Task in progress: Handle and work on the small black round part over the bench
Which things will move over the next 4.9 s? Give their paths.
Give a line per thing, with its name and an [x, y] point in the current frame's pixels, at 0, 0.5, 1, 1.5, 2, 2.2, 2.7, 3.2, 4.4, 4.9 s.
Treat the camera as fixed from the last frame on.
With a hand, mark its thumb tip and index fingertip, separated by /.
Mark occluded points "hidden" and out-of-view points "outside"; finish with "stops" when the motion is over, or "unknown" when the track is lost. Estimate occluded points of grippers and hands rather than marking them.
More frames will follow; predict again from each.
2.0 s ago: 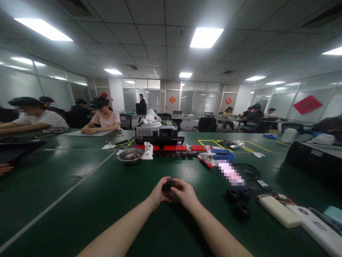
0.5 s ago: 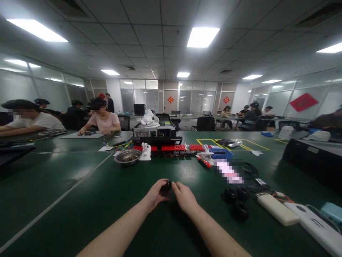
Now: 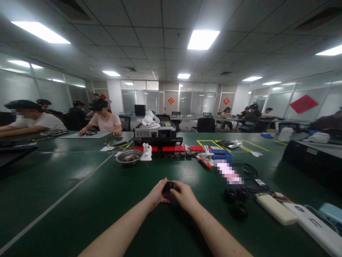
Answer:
left hand: [167, 178]/[170, 182] [167, 184]/[169, 181] [168, 181]/[170, 182] [167, 187]/[169, 181] [167, 182]/[169, 181] [167, 186]/[169, 180] [168, 180]/[170, 183] [168, 189]/[170, 181] [169, 178]/[171, 182] [167, 181]/[169, 180]
right hand: [171, 190]/[169, 184] [174, 182]/[174, 191] [172, 193]/[170, 185] [172, 186]/[174, 193] [170, 192]/[171, 185] [172, 185]/[173, 195] [172, 193]/[171, 186] [173, 183]/[174, 193] [173, 185]/[172, 191] [172, 184]/[173, 190]

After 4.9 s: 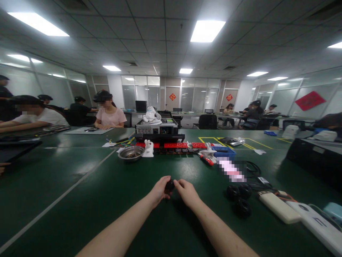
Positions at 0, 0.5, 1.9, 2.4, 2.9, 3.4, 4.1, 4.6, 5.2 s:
right hand: [174, 181]/[175, 186] [174, 187]/[172, 180] [173, 183]/[175, 191] [173, 185]/[173, 182] [173, 184]/[174, 187] [174, 182]/[175, 189] [174, 187]/[172, 180] [174, 183]/[175, 190] [174, 183]/[173, 184]

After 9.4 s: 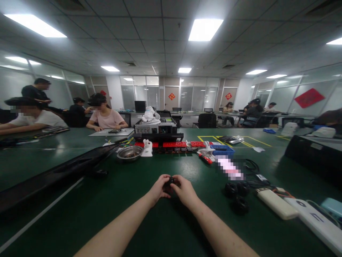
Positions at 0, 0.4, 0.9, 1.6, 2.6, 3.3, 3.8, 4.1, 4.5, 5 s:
right hand: [173, 184]/[171, 179] [173, 181]/[173, 179] [173, 182]/[172, 184] [174, 178]/[174, 185] [173, 180]/[173, 186] [171, 186]/[170, 177] [172, 182]/[173, 188] [172, 190]/[170, 180] [171, 182]/[173, 189] [173, 186]/[170, 176]

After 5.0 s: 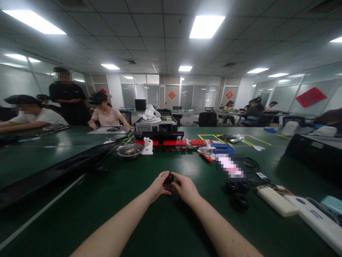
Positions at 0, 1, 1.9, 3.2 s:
left hand: [169, 172]/[170, 173] [168, 172]/[171, 175] [169, 173]/[171, 175] [170, 180]/[171, 174]
right hand: [174, 183]/[170, 173] [172, 184]/[170, 175] [172, 184]/[172, 176] [173, 177]/[175, 188]

